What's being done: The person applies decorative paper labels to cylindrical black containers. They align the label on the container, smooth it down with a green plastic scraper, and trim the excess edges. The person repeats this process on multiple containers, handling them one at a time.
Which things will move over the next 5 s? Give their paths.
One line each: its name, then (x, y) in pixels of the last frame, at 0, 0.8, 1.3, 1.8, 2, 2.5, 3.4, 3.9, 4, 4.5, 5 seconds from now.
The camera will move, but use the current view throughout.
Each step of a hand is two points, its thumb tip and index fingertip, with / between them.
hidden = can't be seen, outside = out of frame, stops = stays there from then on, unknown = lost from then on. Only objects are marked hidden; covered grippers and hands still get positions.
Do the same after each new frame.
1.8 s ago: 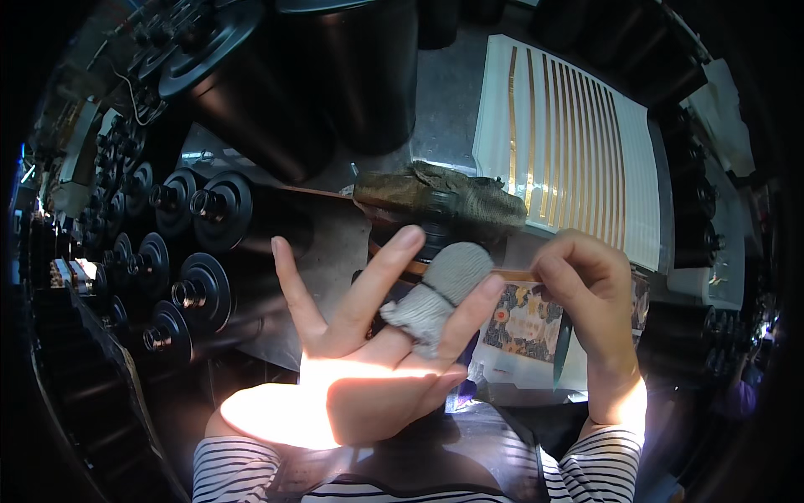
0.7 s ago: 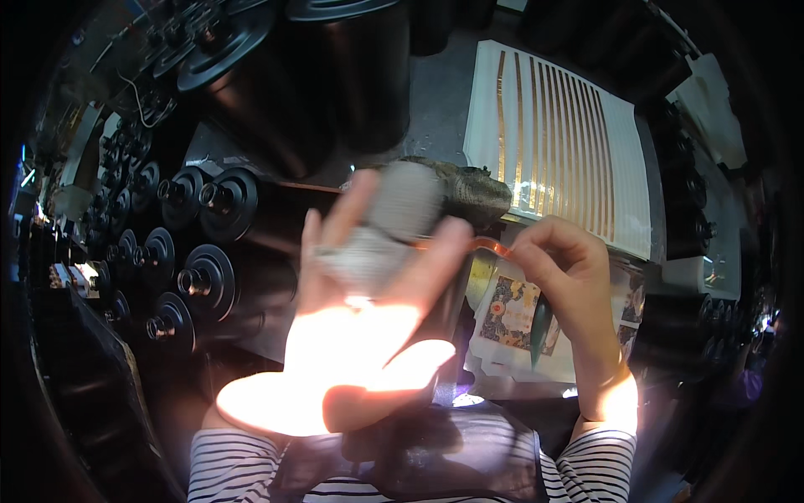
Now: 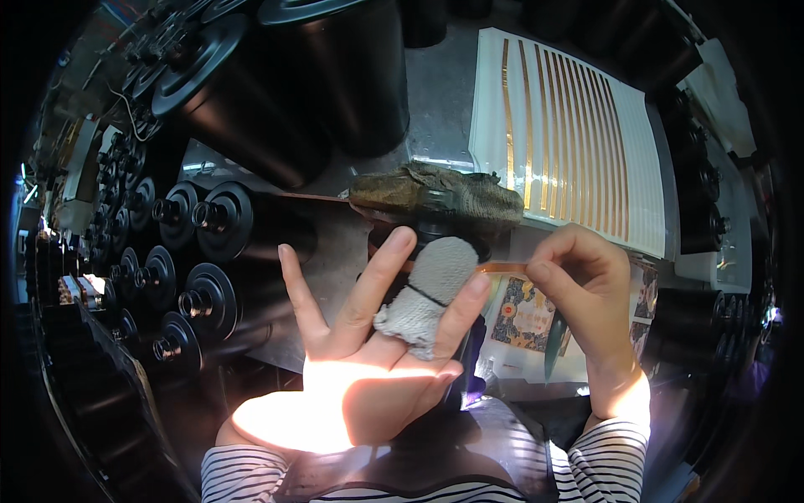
black cylindrical bottle: (425, 337) (419, 331) (425, 328) (422, 312) (423, 318) (426, 334) (417, 329) (418, 328) (418, 328) (428, 323) (427, 286)
green plastic scraper: (554, 346) (535, 348) (541, 360) (532, 354) (520, 359) (512, 364) hidden hidden hidden (558, 301) (491, 275)
gold decorative strip: (496, 268) (436, 270) (448, 269) (398, 245) (433, 250) (458, 266) (429, 259) (413, 256) (426, 260) (416, 224) (424, 186)
left hand: (468, 352)/(456, 280) (401, 343)/(371, 256) (413, 341)/(407, 264) (451, 336)/(511, 293) (446, 358)/(357, 229) (412, 322)/(460, 270) (433, 326)/(492, 275) (436, 275)/(405, 223) (421, 304)/(367, 229) (419, 317)/(485, 273) (428, 393)/(374, 303)
right hand: (524, 269)/(530, 265) (507, 270)/(509, 266) (519, 276)/(516, 273) (513, 251)/(511, 258) (491, 261)/(499, 265) (479, 271)/(485, 273) (500, 332)/(492, 293) (490, 318)/(464, 261) (480, 332)/(488, 260) (598, 253)/(544, 266) (504, 257)/(512, 233)

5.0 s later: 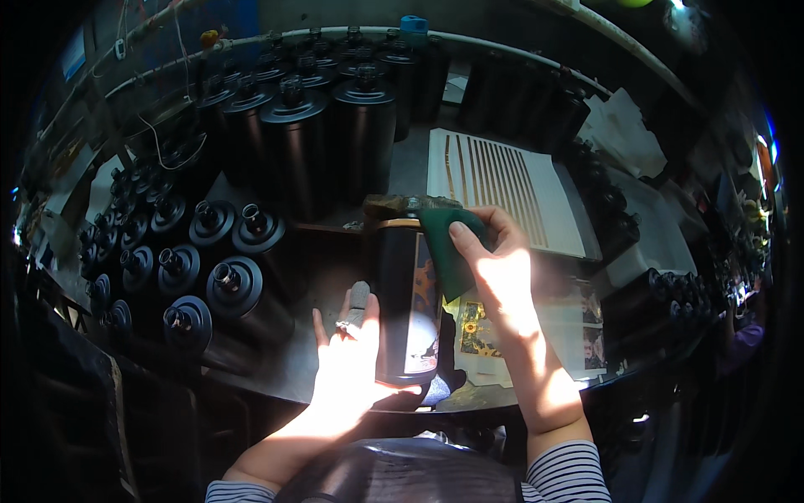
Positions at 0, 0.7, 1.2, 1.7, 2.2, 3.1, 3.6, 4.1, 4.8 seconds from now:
green plastic scraper: (452, 245) (436, 242) (450, 243) (457, 257) (469, 265) (558, 282) (530, 342) (472, 432) (456, 418)
gold decorative strip: (536, 199) (536, 199) (536, 199) (536, 199) (536, 199) (527, 196) (526, 315) (410, 402) (413, 391)
left hand: (419, 383)/(369, 301) (418, 392)/(359, 297) (432, 382)/(445, 325) (410, 382)/(389, 320) (412, 394)/(375, 315) (482, 320)/(446, 293) (511, 396)/(510, 379) (374, 399)/(374, 394) (378, 389)/(364, 386)
right hand: (457, 227)/(460, 220) (448, 221)/(452, 213) (458, 223)/(461, 220) (463, 235)/(466, 231) (477, 244)/(478, 241) (544, 254)/(547, 238) (514, 413)/(515, 399) (441, 400)/(444, 392) (432, 387)/(444, 380)

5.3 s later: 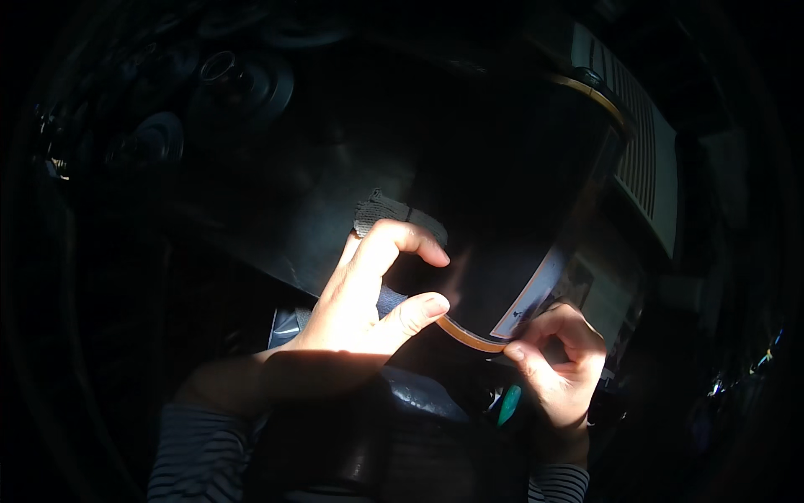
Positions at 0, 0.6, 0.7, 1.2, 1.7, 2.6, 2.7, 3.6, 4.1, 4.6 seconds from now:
black cylindrical bottle: (521, 207) (516, 224) (517, 229) (546, 218) (550, 198) (501, 193) (505, 191) (502, 202) (453, 186) (485, 179)
green plastic scraper: (509, 404) (502, 407) (502, 408) (522, 402) (542, 379) (512, 394) (505, 396) (500, 381) (473, 401) (490, 384)
gold decorative strip: (593, 94) (583, 105) (588, 110) (613, 101) (609, 91) (566, 66) (557, 67) (555, 70) (524, 46) (534, 53)
gold decorative strip: (470, 340) (448, 331) (489, 357) (479, 339) (453, 299) (401, 296) (405, 298) (446, 312) (364, 302) (431, 306)
left hand: (449, 323)/(431, 255) (440, 382)/(461, 367) (422, 370)/(446, 355) (417, 338)/(444, 305) (506, 340)/(542, 327) (472, 353)/(507, 342) (458, 326)/(493, 306) (432, 292)/(452, 216) (404, 347)/(427, 339) (420, 313)/(422, 187)
right hand: (498, 343)/(524, 344) (493, 348)/(517, 345) (494, 356)/(518, 352) (512, 341)/(534, 343) (551, 299)/(540, 306) (521, 312)/(500, 310) (505, 318)/(489, 311) (490, 314)/(489, 308) (456, 331)/(451, 326) (474, 316)/(478, 314)

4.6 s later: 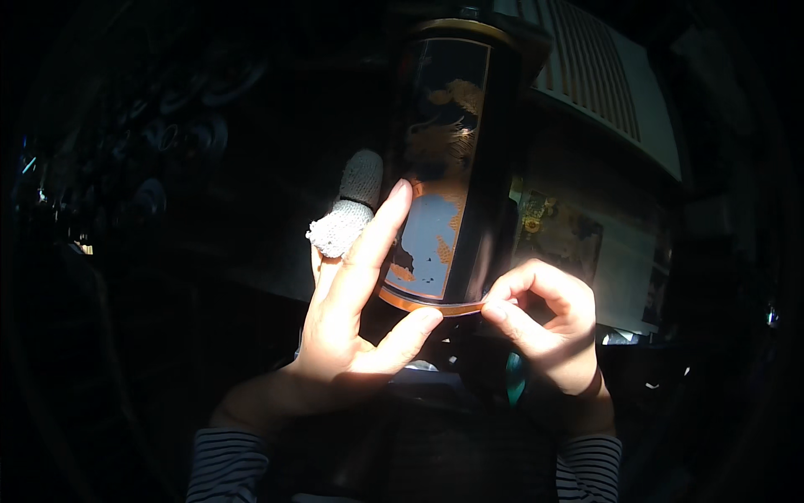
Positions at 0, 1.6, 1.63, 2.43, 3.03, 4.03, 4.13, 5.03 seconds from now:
black cylindrical bottle: (446, 170) (455, 187) (445, 187) (430, 183) (429, 184) (493, 175) (492, 175) (451, 176)
green plastic scraper: (515, 376) (522, 388) (517, 387) (492, 386) (488, 389) hidden hidden (624, 284)
gold decorative strip: (461, 25) (474, 37) (468, 39) (448, 34) (439, 36) (514, 43) (514, 42) (471, 38)
gold decorative strip: (433, 308) (431, 321) (424, 323) (411, 323) (414, 322) (448, 323) (448, 326) (419, 328)
left hand: (428, 317)/(395, 195) (387, 303)/(369, 236) (380, 312)/(369, 254) (382, 328)/(353, 260) (435, 323)/(398, 227) (450, 334)/(412, 176) (448, 326)/(406, 173) (441, 327)/(402, 167)
right hand: (486, 309)/(491, 305) (498, 319)/(492, 312) (494, 319)/(488, 311) (462, 323)/(469, 319) (460, 325)/(466, 317) (481, 365)/(484, 345) (487, 374)/(487, 347) (657, 238)/(610, 237)

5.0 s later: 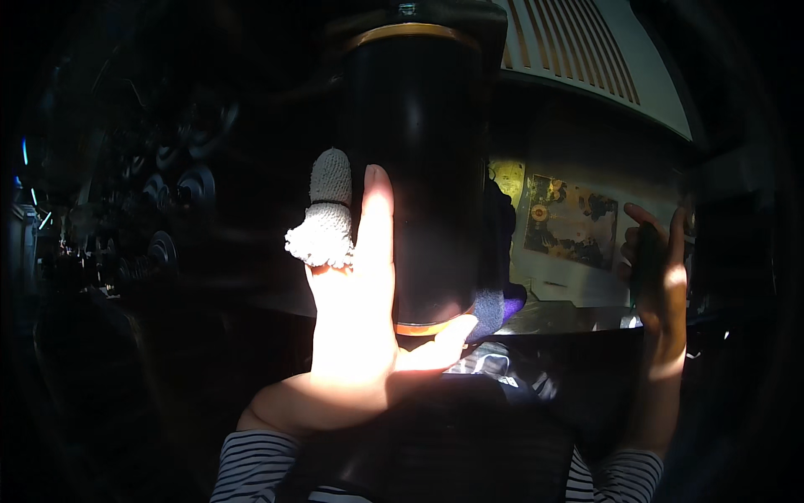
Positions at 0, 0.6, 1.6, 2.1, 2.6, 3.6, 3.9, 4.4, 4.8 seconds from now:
black cylindrical bottle: (421, 176) (433, 174) (432, 176) (431, 170) (433, 170) (438, 171) (390, 152) (634, 411) (623, 394)
green plastic scraper: (646, 258) (496, 341) (480, 331) (503, 329) (506, 317) (612, 219) (409, 33) (652, 484) (619, 410)
gold decorative strip: (412, 29) (415, 21) (423, 22) (429, 23) (433, 25) (441, 26) (363, 32) (661, 450) hidden
gold decorative strip: (421, 329) (434, 319) (405, 325) (431, 321) (431, 322) (425, 330) (386, 253) hidden hidden
left hand: (448, 325)/(371, 175) (452, 297)/(436, 195) (435, 294)/(358, 182) (437, 275)/(438, 183) (444, 292)/(429, 176) (375, 339)/(343, 275) (386, 258)/(385, 204) (368, 125)/(361, 80) (561, 161)/(504, 117)
right hand: (675, 204)/(626, 209) (504, 336)/(535, 302) (486, 348)/(518, 310) (510, 329)/(530, 300) (515, 318)/(535, 288) (615, 207)/(622, 175) (391, 2)/outside (678, 449)/(675, 436) (636, 403)/(630, 407)

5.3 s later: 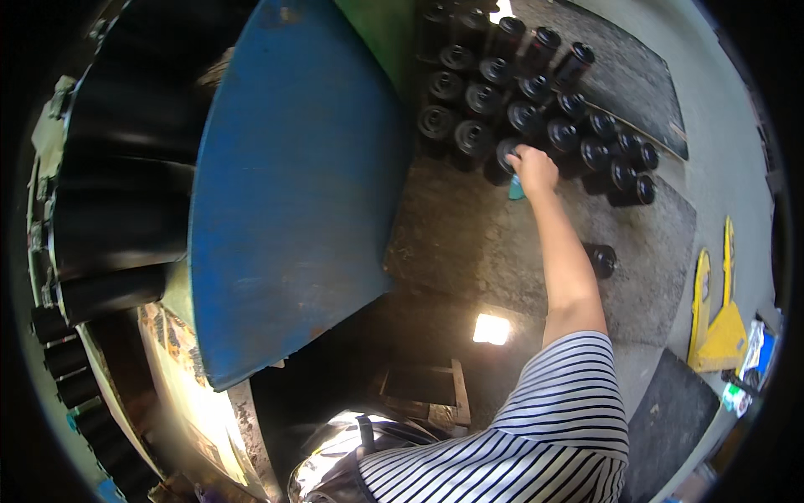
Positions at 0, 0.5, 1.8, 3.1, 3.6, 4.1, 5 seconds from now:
black cylindrical bottle: (599, 260) (590, 254) outside outside outside outside outside
green plastic scraper: (516, 189) (591, 278) (235, 457) (167, 488) outside hidden outside
decorative patterned label: hidden hidden (209, 443) (160, 468) outside outside outside
left hand: (170, 435)/(164, 425) (169, 495)/(158, 483) outside outside outside outside outside
right hand: (512, 153)/(521, 155) (600, 251)/(606, 255) (213, 435)/(204, 434) (137, 460)/(135, 458) outside outside outside

